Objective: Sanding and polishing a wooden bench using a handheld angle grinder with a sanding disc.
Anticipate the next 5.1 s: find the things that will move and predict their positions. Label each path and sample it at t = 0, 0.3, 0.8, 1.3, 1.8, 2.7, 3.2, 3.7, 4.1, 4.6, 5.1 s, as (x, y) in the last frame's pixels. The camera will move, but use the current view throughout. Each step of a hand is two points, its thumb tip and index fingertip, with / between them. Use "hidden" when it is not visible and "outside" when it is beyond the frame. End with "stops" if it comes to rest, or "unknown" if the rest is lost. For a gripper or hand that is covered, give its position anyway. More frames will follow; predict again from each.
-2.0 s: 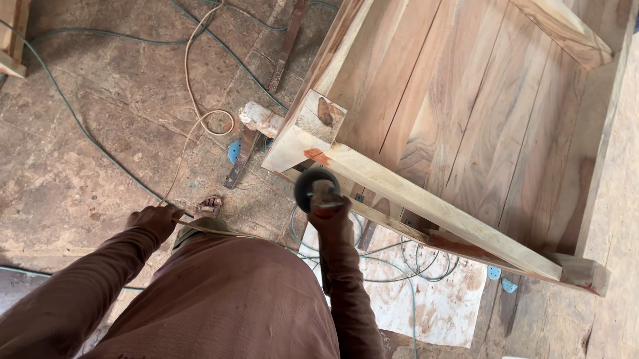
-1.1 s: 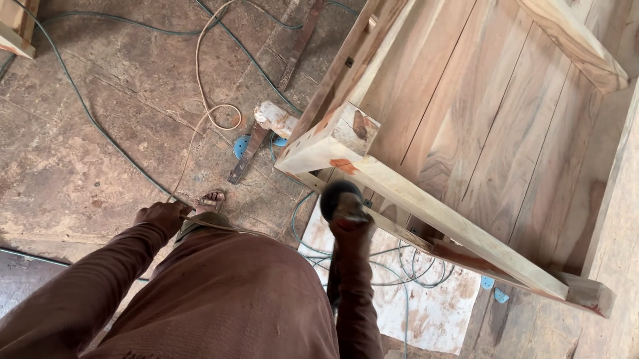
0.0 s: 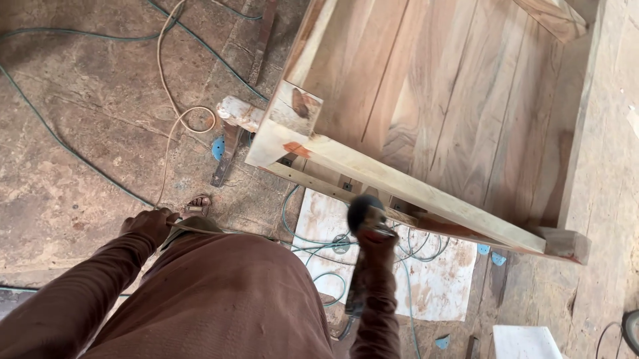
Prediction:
angle grinder with sanding disc: (369, 231) (381, 235) (387, 233) (397, 231) (365, 224) (397, 228) (384, 220) (317, 187) (318, 187) (360, 223) (297, 212)
beige power cord: (163, 209) (162, 212) (166, 216) (160, 219) (163, 216) (168, 214) (174, 217) (147, 225) (145, 223) (157, 214) (152, 208)
left hand: (177, 213)/(169, 219) (177, 214)/(169, 220) (176, 215)/(169, 217) (169, 218)/(159, 217) (174, 212)/(166, 212) (178, 213)/(171, 215) (192, 217)/(187, 221) (156, 221)/(155, 226) (154, 220)/(154, 228) (168, 211)/(167, 217) (159, 206)/(155, 214)
right hand: (358, 233)/(385, 230) (369, 234)/(397, 236) (376, 232)/(402, 237) (389, 227)/(414, 238) (353, 222)/(381, 224) (388, 225)/(415, 228) (373, 216)/(378, 213) (304, 184)/(305, 180) (305, 186)/(309, 177) (349, 221)/(369, 211) (279, 225)/(317, 207)

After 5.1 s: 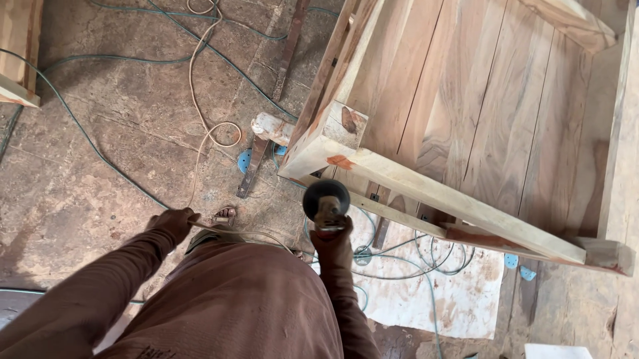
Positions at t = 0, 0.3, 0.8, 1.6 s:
angle grinder with sanding disc: (329, 219) (322, 215) (402, 247) (410, 299)
beige power cord: (191, 215) (186, 214) (216, 231) (326, 207)
left hand: (198, 214)/(193, 222) (193, 214)/(187, 219) (226, 225)/(221, 224) (332, 199)/(339, 179)
right hand: (311, 232)/(347, 215) (306, 232)/(342, 214) (386, 247)/(417, 248) (399, 298)/(423, 303)

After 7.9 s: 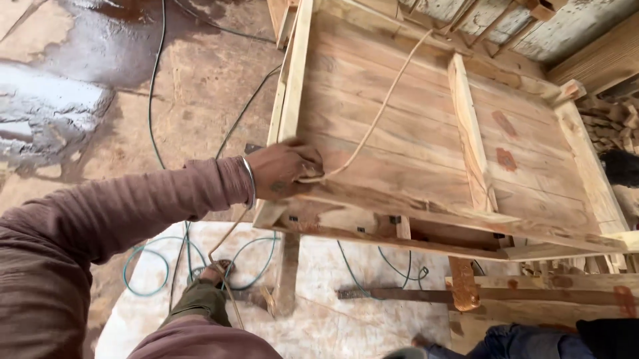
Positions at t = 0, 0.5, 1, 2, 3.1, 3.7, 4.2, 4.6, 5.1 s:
angle grinder with sanding disc: hidden (399, 318) (463, 252) (378, 233) (537, 250) (404, 221) (422, 233) (540, 257) (630, 279)
beige power cord: (324, 177) (307, 151) (320, 157) (309, 157) (283, 139) (296, 165) (293, 169) (365, 204) (383, 207)
left hand: (313, 190)/(321, 179) (316, 159)/(325, 153) (315, 170)/(323, 156) (306, 170)/(318, 147) (287, 147)/(293, 139) (306, 164)/(308, 153) (305, 168)/(306, 156) (365, 201)/(374, 185) (392, 204)/(379, 199)

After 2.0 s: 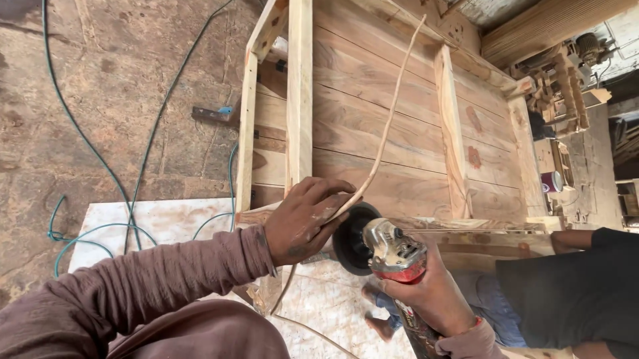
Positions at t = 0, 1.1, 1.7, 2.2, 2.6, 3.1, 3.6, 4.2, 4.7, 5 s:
angle grinder with sanding disc: (394, 263) (497, 247) (413, 246) (427, 256) (500, 255) (548, 259) (515, 264) (516, 268) (547, 255) (536, 266)
beige power cord: (344, 207) (313, 184) (327, 213) (325, 218) (387, 240) (390, 229) (385, 209) (391, 235) (407, 241) (425, 236)
left hand: (342, 221)/(354, 197) (318, 192)/(322, 182) (339, 212)/(340, 199) (337, 216)/(339, 203) (386, 237)/(396, 221) (399, 226)/(386, 221) (390, 226)/(374, 230) (403, 248)/(382, 232) (415, 249)/(399, 231) (439, 246)/(415, 234)
right hand: (383, 282)/(409, 238) (492, 257)/(496, 242) (411, 271)/(423, 222) (421, 282)/(436, 233) (493, 268)/(504, 247) (541, 260)/(546, 255) (514, 280)/(527, 248) (515, 277)/(532, 262) (541, 258)/(545, 253) (531, 275)/(542, 265)

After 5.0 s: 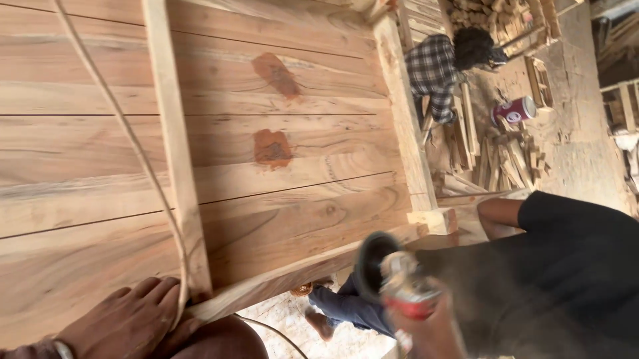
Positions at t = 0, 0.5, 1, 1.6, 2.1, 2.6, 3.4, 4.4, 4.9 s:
angle grinder with sanding disc: (403, 289) (415, 282) (431, 262) (377, 299) (437, 276) (459, 251) (320, 309) (304, 317) (95, 358)
beige power cord: (181, 304) (172, 297) (181, 298) (171, 302) (194, 298) (189, 290) (106, 348) hidden hidden
left hand: (192, 324)/(173, 298) (188, 326)/(172, 296) (199, 326)/(174, 305) (186, 331)/(167, 304) (204, 323)/(185, 296) (196, 330)/(181, 301) outside/(139, 316) unknown
right hand: (390, 310)/(418, 282) (404, 298)/(430, 276) (422, 266)/(442, 255) (367, 325)/(400, 277) (429, 293)/(434, 273) (454, 268)/(460, 261) (318, 353)/(331, 283) (296, 350)/(314, 309) outside/(123, 315)

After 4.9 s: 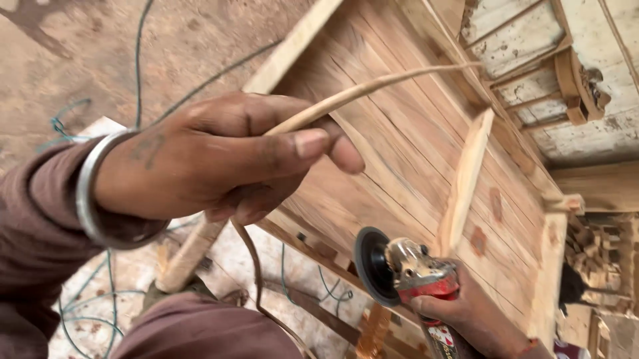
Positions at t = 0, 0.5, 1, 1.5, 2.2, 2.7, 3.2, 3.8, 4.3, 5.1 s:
angle grinder with sanding disc: (419, 281) (348, 205) (387, 274) outside (519, 304) (511, 240) (504, 210) (512, 240) (517, 250) (499, 214)
beige power cord: (290, 126) (265, 91) (286, 166) (334, 211) (370, 233) (371, 221) (369, 226) (368, 217) (366, 213) (361, 219)
left hand: (305, 139)/(347, 166) (239, 92)/(311, 122) (293, 181)/(329, 150) (325, 226)/(324, 212) (367, 244)/(363, 231) (371, 231)/(369, 218) (365, 238)/(366, 221) (365, 231)/(367, 212) (363, 226)/(362, 210) (359, 231)/(363, 208)
right hand: (414, 298)/(427, 271) (339, 221)/(348, 186) (388, 304)/(387, 252) outside/(509, 356) (513, 307)/(526, 297) (507, 231)/(512, 226) (498, 203)/(510, 196) (504, 229)/(515, 224) (518, 235)/(527, 237) (492, 205)/(508, 196)

